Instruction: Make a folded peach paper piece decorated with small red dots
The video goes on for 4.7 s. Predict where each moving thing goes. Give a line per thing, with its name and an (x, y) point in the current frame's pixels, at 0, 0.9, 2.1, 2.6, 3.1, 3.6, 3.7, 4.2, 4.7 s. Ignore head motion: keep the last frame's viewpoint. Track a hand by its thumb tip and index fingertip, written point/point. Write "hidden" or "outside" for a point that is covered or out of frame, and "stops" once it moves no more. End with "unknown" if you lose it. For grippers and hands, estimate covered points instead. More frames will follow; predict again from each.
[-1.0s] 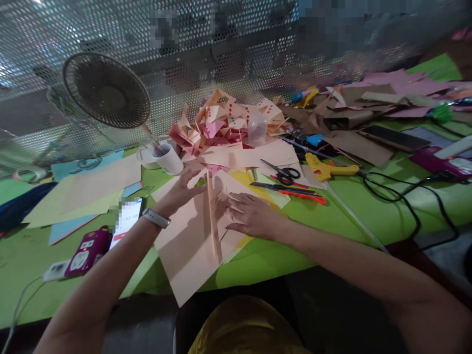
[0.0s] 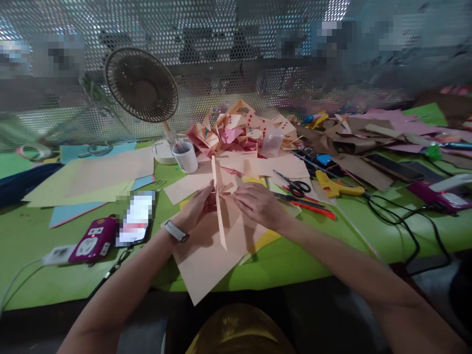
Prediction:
folded peach paper piece: (223, 205) (225, 198) (224, 203) (223, 204) (220, 204) (219, 203) (219, 201) (218, 190) (216, 187)
left hand: (217, 182)/(220, 194) (231, 194)/(228, 196) (228, 193)/(223, 205) (226, 194)/(226, 203) (226, 192)/(225, 201) (224, 191)/(220, 203) (223, 191)/(220, 202) (223, 191)/(227, 196) (234, 203)/(233, 204)
right hand: (237, 201)/(232, 201) (239, 201)/(239, 200) (239, 205)/(228, 202) (234, 226)/(219, 220) (232, 231)/(221, 225) (230, 233)/(221, 226) (230, 230)/(224, 225) (232, 208)/(235, 214) (234, 208)/(235, 213)

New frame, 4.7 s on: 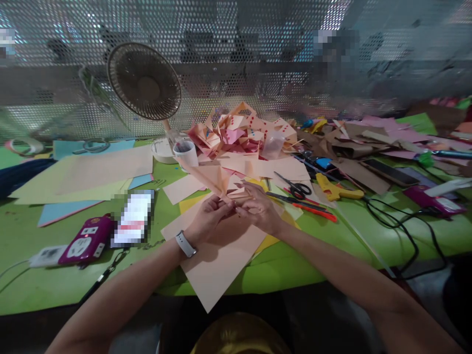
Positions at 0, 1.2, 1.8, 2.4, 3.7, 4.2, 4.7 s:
left hand: (238, 203)/(236, 204) (237, 203)/(236, 205) (236, 202)/(235, 206) (232, 196)/(229, 202) (230, 196)/(229, 204) (229, 195)/(227, 199) unknown
right hand: (236, 208)/(237, 214) (236, 208)/(239, 215) (236, 208)/(238, 215) (238, 206)/(238, 202) (240, 198)/(237, 211) (237, 203)/(238, 209) (239, 201)/(241, 213)

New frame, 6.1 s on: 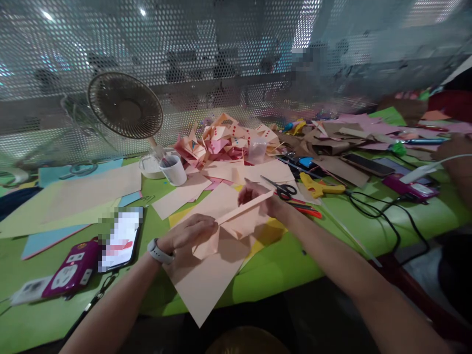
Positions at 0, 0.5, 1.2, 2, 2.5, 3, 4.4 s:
folded peach paper piece: (232, 221) (215, 231) (218, 212) (209, 218) (205, 204) (204, 199) (201, 201)
right hand: (246, 180)/(243, 201) (227, 230)/(243, 231) (219, 214)/(230, 224) (224, 232)/(212, 232) (220, 217)/(219, 224) (222, 212)/(222, 217) (220, 216)/(222, 226)

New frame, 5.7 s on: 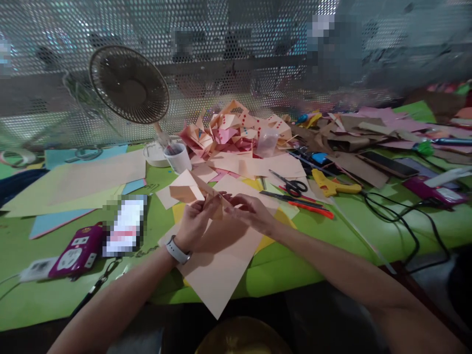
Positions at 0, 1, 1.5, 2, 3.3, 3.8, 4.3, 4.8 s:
folded peach paper piece: (199, 194) (206, 194) (199, 198) (197, 199) (218, 253) (219, 256) (221, 272) (220, 271)
left hand: (220, 197)/(225, 195) (224, 200)/(227, 200) (221, 198)/(221, 197) (220, 196)/(220, 195) (234, 215)/(232, 228) (230, 210)/(221, 227) (235, 222)/(223, 237) (229, 218)/(216, 236)
right hand: (226, 208)/(228, 209) (223, 212)/(229, 217) (222, 217)/(231, 223) (221, 220)/(224, 220) (233, 221)/(242, 223) (233, 224)/(246, 228) (234, 233)/(245, 235) (230, 227)/(243, 234)

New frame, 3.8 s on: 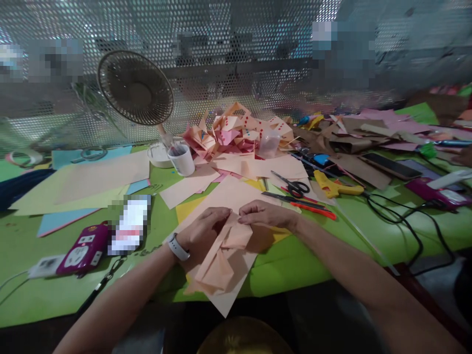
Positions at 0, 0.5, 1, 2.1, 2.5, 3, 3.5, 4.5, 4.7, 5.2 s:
folded peach paper piece: (223, 255) (224, 270) (224, 270) (224, 223) (229, 226) (240, 188) (229, 187) (226, 250) (221, 254) (215, 200)
left hand: (233, 209)/(225, 226) (239, 221)/(227, 236) (232, 217)/(219, 235) (224, 208)/(221, 212) (236, 219)/(226, 227) (215, 196)/(222, 188) (211, 187)/(212, 178) (230, 214)/(229, 213) (228, 215)/(227, 213) (210, 193)/(212, 187)
right hand: (237, 223)/(249, 227) (237, 232)/(248, 234) (234, 226)/(246, 233) (243, 196)/(248, 201) (236, 202)/(241, 204) (262, 171)/(259, 174) (252, 183)/(251, 174) (234, 221)/(224, 211) (237, 223)/(223, 217) (245, 194)/(242, 196)

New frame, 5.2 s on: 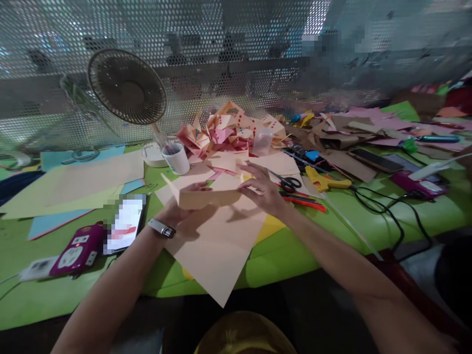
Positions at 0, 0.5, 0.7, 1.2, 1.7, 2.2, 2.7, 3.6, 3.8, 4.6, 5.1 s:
folded peach paper piece: (210, 197) (218, 188) (222, 188) (221, 198) (222, 198) (222, 196) (222, 192) (225, 215) (228, 217) (234, 217) (234, 217)
left hand: (205, 190)/(206, 185) (183, 175)/(183, 170) (193, 181)/(194, 179) (207, 192)/(200, 195) (181, 173)/(186, 175) (189, 181)/(191, 180) (212, 181)/(215, 179) (215, 192)/(219, 184) (215, 193)/(215, 180) (207, 177)/(209, 173) (203, 185)/(205, 177)
right hand: (238, 190)/(236, 192) (239, 187)/(237, 182) (244, 179)/(244, 178) (236, 191)/(245, 192) (245, 178)/(248, 187) (244, 180)/(246, 193) (226, 171)/(224, 172) (231, 211)/(224, 199) (230, 198)/(223, 194) (213, 188)/(217, 187) (232, 178)/(233, 181)

